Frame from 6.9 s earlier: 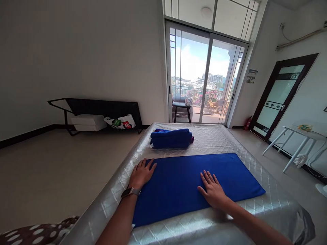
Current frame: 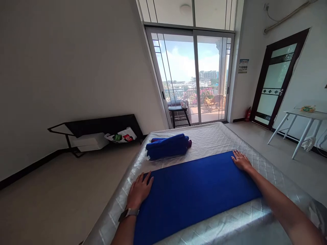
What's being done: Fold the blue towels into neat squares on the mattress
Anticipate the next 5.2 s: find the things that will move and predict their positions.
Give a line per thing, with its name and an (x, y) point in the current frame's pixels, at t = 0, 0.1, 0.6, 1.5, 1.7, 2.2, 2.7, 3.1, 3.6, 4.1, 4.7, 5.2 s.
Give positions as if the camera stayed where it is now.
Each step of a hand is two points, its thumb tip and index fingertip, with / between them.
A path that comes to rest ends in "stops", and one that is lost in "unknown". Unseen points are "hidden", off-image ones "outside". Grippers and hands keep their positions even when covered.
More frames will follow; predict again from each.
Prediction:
left hand: (151, 177)/(149, 171) (151, 178)/(149, 171) (150, 179)/(149, 172) (151, 178)/(149, 171) (151, 178)/(149, 171) (152, 177)/(149, 170) (152, 177)/(149, 171) (152, 177)/(149, 171) (140, 178)/(141, 174) (136, 228)/(139, 212) (149, 225)/(155, 213) (269, 195)/(263, 189)
right hand: (232, 156)/(233, 150) (232, 155)/(233, 150) (185, 172)/(187, 163) (199, 173)/(200, 161) (187, 185)/(191, 171) (242, 167)/(243, 160) (190, 200)/(192, 182) (248, 178)/(250, 168) (247, 178)/(249, 169) (247, 178)/(249, 168) (246, 178)/(248, 168) (260, 170)/(252, 166)

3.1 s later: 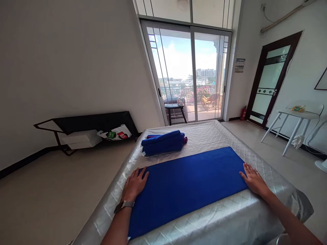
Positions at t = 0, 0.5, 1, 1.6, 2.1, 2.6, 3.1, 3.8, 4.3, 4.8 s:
blue towel with white tag: (190, 185) (190, 185) (190, 185) (190, 185) (190, 185) (190, 185) (192, 178) (192, 184) (172, 192) (171, 191)
left hand: (147, 173)/(144, 167) (135, 173)/(137, 170) (131, 221)/(134, 206) (145, 217)/(150, 206) (258, 187)/(253, 182) (256, 181)/(255, 180) (269, 179)/(266, 181) (187, 183)/(184, 182) (121, 228)/(122, 234) (124, 228)/(126, 227)
right hand: (240, 172)/(243, 163) (239, 173)/(241, 164) (239, 172)/(241, 164) (238, 172)/(240, 164) (251, 164)/(245, 161) (232, 148)/(231, 149) (230, 146)/(230, 146) (191, 138)/(189, 139) (144, 167)/(140, 169) (146, 165)/(141, 166)

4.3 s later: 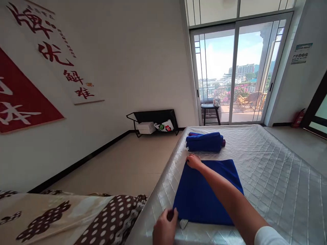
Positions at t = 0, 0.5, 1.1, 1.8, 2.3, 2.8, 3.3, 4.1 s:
blue towel with white tag: (208, 191) (209, 190) (216, 190) (261, 224) outside (315, 217) (241, 188) (241, 186)
left hand: (175, 208)/(174, 212) (176, 208)/(176, 207) (179, 188)/(176, 185) (206, 181)/(192, 164) outside/(236, 243) (274, 224)/(272, 216) (212, 210)/(210, 206) (209, 207)/(210, 203)
right hand: (188, 161)/(185, 162) (191, 160)/(187, 160) (256, 154)/(250, 154) outside outside (284, 139)/(276, 136) (236, 179)/(235, 169) (303, 225)/(289, 220)

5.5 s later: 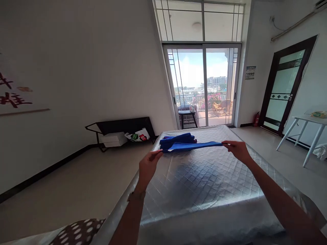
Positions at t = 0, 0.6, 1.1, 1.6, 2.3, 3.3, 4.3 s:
blue towel with white tag: (192, 145) (197, 171) (197, 177) stops
left hand: (162, 152)/(161, 151) (168, 194)/(172, 196) (164, 206)/(169, 206) (214, 181)/(214, 175) (180, 194)/(176, 182) (201, 177)/(195, 169) (180, 169)/(173, 166)
right hand: (222, 143)/(220, 142) (229, 182)/(223, 183) (232, 190)/(225, 191) (218, 179)/(217, 171) (217, 180)/(218, 171) (212, 167)/(214, 160) (209, 160)/(211, 154)

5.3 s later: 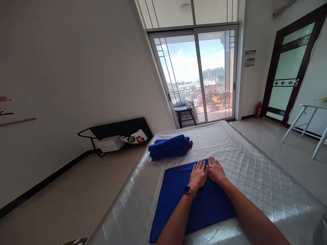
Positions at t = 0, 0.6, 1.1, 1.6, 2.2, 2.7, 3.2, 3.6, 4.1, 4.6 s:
left hand: (207, 167)/(204, 160) (174, 172)/(168, 167) (174, 172)/(168, 167) (173, 172)/(168, 167) (173, 172)/(168, 167) (173, 172)/(168, 167) (174, 172)/(168, 167) (173, 173)/(169, 167) (189, 171)/(186, 165) (206, 167)/(203, 161)

